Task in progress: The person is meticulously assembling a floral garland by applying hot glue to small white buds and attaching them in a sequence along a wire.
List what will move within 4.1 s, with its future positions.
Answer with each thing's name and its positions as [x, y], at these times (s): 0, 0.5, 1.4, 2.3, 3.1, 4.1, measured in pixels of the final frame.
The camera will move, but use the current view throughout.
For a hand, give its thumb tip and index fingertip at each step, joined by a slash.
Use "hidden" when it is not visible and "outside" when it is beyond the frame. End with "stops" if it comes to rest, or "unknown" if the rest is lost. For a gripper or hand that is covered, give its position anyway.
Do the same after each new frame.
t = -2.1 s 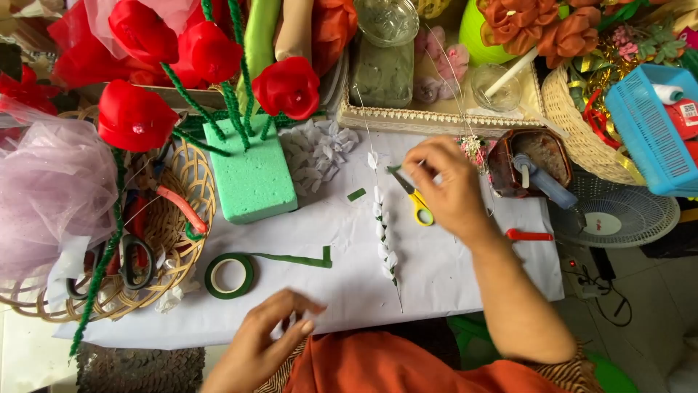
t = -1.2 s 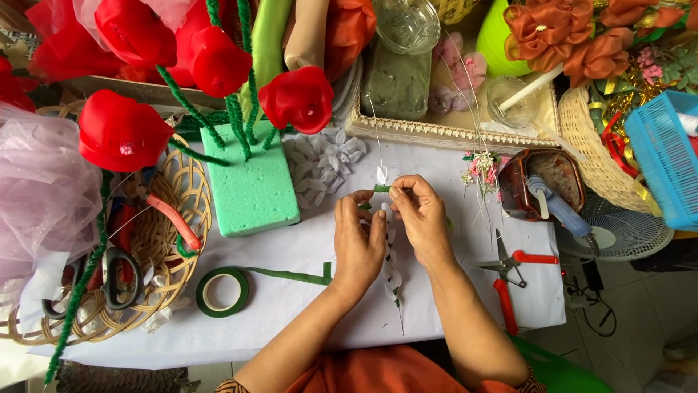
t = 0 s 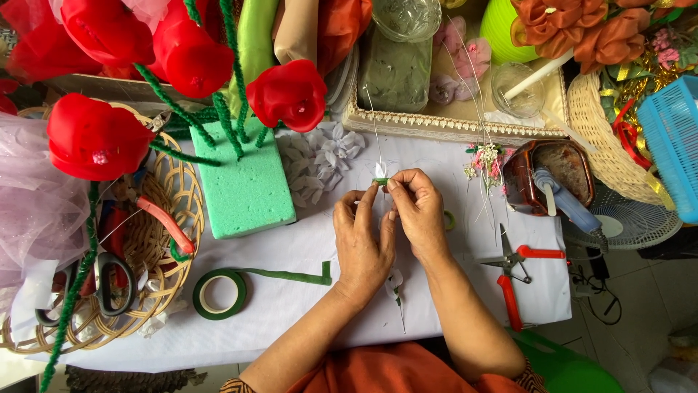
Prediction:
wire garland of white buds: [393, 245] [393, 245] [390, 239] [385, 233] [393, 231] [399, 228]
left hand: [390, 212]/[375, 184] [392, 209]/[377, 181] [382, 199]/[378, 182] [377, 184]/[379, 186] [387, 180]/[385, 183] [391, 181]/[377, 153]
right hand: [391, 181]/[391, 184] [390, 179]/[389, 182] [390, 179]/[385, 180] [385, 197]/[386, 196] [391, 197]/[386, 194] [395, 196]/[393, 195]

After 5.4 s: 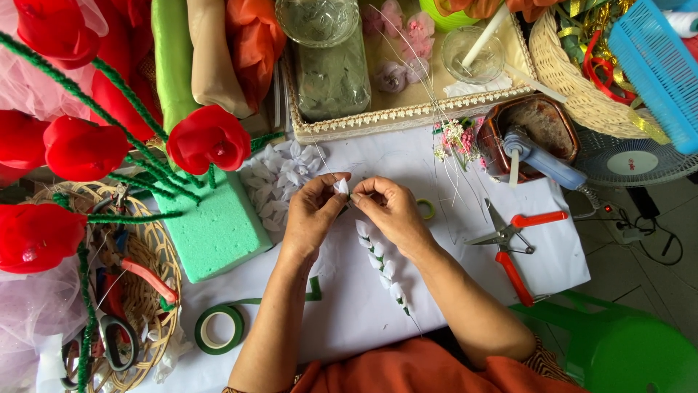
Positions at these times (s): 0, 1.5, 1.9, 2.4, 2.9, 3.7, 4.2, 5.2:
wire garland of white buds: [366, 236] [356, 216] [358, 216] [371, 230] [368, 233] [380, 236] [380, 239] [366, 239]
left hand: [346, 199]/[347, 179] [345, 197]/[341, 185] [351, 196]/[341, 182] [343, 189]/[329, 176] [344, 193]/[322, 182] [356, 195]/[355, 194] [363, 208]/[368, 198] [350, 186]/[353, 193]
right hand: [353, 197]/[351, 193] [356, 205]/[349, 201] [361, 205]/[352, 198] [365, 206]/[355, 195] [356, 196]/[353, 194] [362, 198]/[355, 196] [366, 208]/[357, 203] [351, 203]/[353, 200]

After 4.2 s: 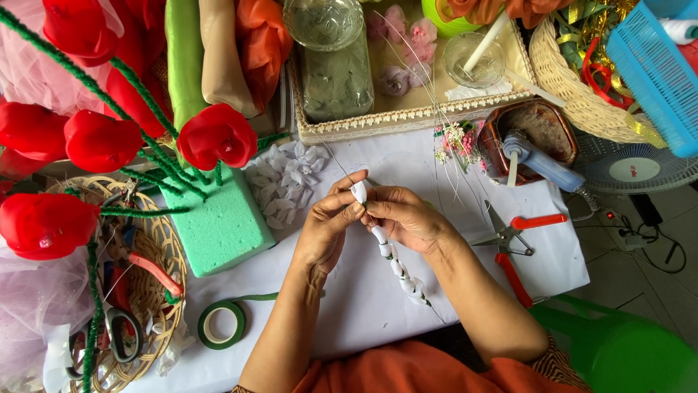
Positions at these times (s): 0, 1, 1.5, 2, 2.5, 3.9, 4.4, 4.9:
wire garland of white buds: [381, 237] [367, 237] [378, 231] [371, 234] [373, 232] [379, 230] [375, 224] [367, 194]
left hand: [364, 207]/[369, 197] [352, 186]/[355, 193] [357, 190]/[364, 199] [358, 185]/[367, 191] [356, 188]/[367, 196] [362, 186]/[360, 182] [360, 184]/[364, 181] [357, 190]/[363, 180]
right hand: [367, 207]/[359, 203] [353, 202]/[355, 199] [359, 203]/[358, 205] [353, 199]/[351, 201] [364, 193]/[361, 197] [381, 190]/[374, 186] [369, 189]/[367, 184] [375, 182]/[369, 181]

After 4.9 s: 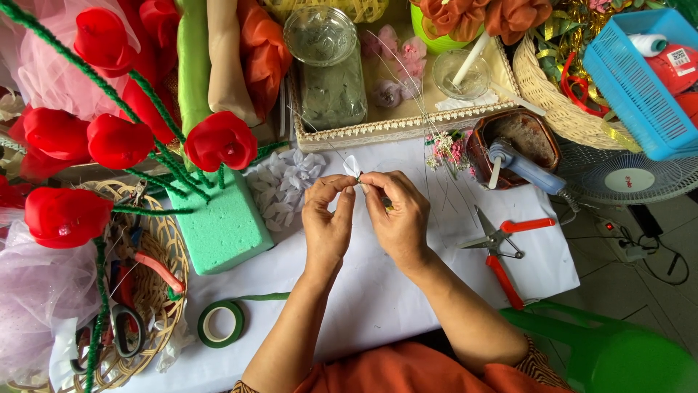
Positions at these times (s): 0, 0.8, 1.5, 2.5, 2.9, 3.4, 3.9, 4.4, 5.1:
wire garland of white buds: [360, 193] [367, 221] [359, 229] [358, 227] [352, 202] [371, 227] [370, 229] [370, 227] [372, 223]
left hand: [350, 190]/[357, 181] [354, 191]/[353, 186] [351, 188]/[349, 186] [350, 185]/[346, 183] [354, 187]/[350, 184] [357, 189]/[349, 192] [365, 189]/[353, 192] stops
right hand: [367, 182]/[361, 180] [361, 183]/[359, 184] [353, 182]/[356, 193] [350, 195]/[357, 182] [356, 192]/[352, 186] [355, 197]/[354, 188] [361, 195]/[355, 189] [363, 194]/[357, 183] [373, 188]/[357, 181]

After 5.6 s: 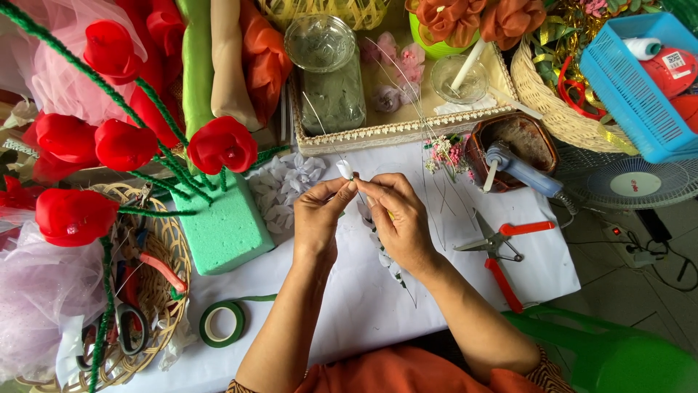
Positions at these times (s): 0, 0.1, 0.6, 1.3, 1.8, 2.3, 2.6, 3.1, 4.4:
wire garland of white buds: [371, 224] [372, 224] [359, 238] [375, 249] [360, 257] [348, 265] [365, 278] [357, 272] [259, 329]
left hand: [363, 182]/[357, 179] [362, 183]/[356, 180] [359, 192]/[352, 190] [374, 207]/[363, 207] [353, 214]/[346, 214] [348, 219]/[336, 217] [370, 236]/[358, 233] [355, 221]/[343, 225] [242, 333]/[232, 319]
right hand: [374, 196]/[357, 183] [374, 198]/[358, 184] [390, 203]/[383, 175] [374, 207]/[358, 206] [412, 233]/[420, 252] outside outside outside [376, 321]/[360, 321]

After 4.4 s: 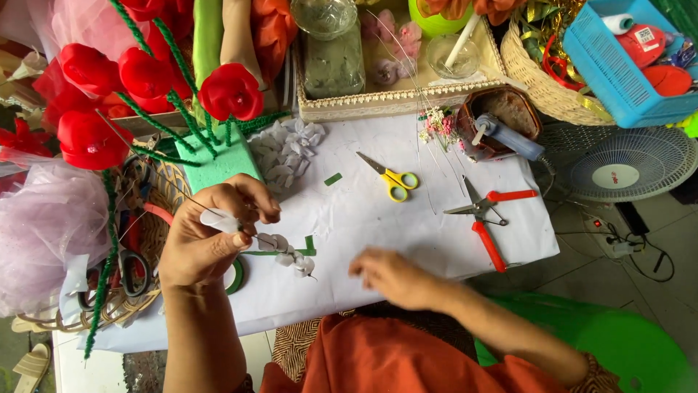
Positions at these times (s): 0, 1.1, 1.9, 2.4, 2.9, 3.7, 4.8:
wire garland of white buds: [265, 241] [328, 231] [353, 214] [350, 219] [344, 222] [343, 230] [341, 227]
left hand: [250, 241]/[241, 232] [326, 201]/[320, 198] [344, 200]/[353, 182] [347, 213]/[360, 198] [338, 216]/[352, 209] [341, 224]/[348, 219] [343, 218]/[346, 216]
right hand: [369, 271]/[354, 272] [341, 157]/[323, 140] [341, 151]/[343, 139] [336, 165]/[337, 146] [337, 192]/[339, 178] [337, 215]/[340, 202] [343, 206]/[338, 193]

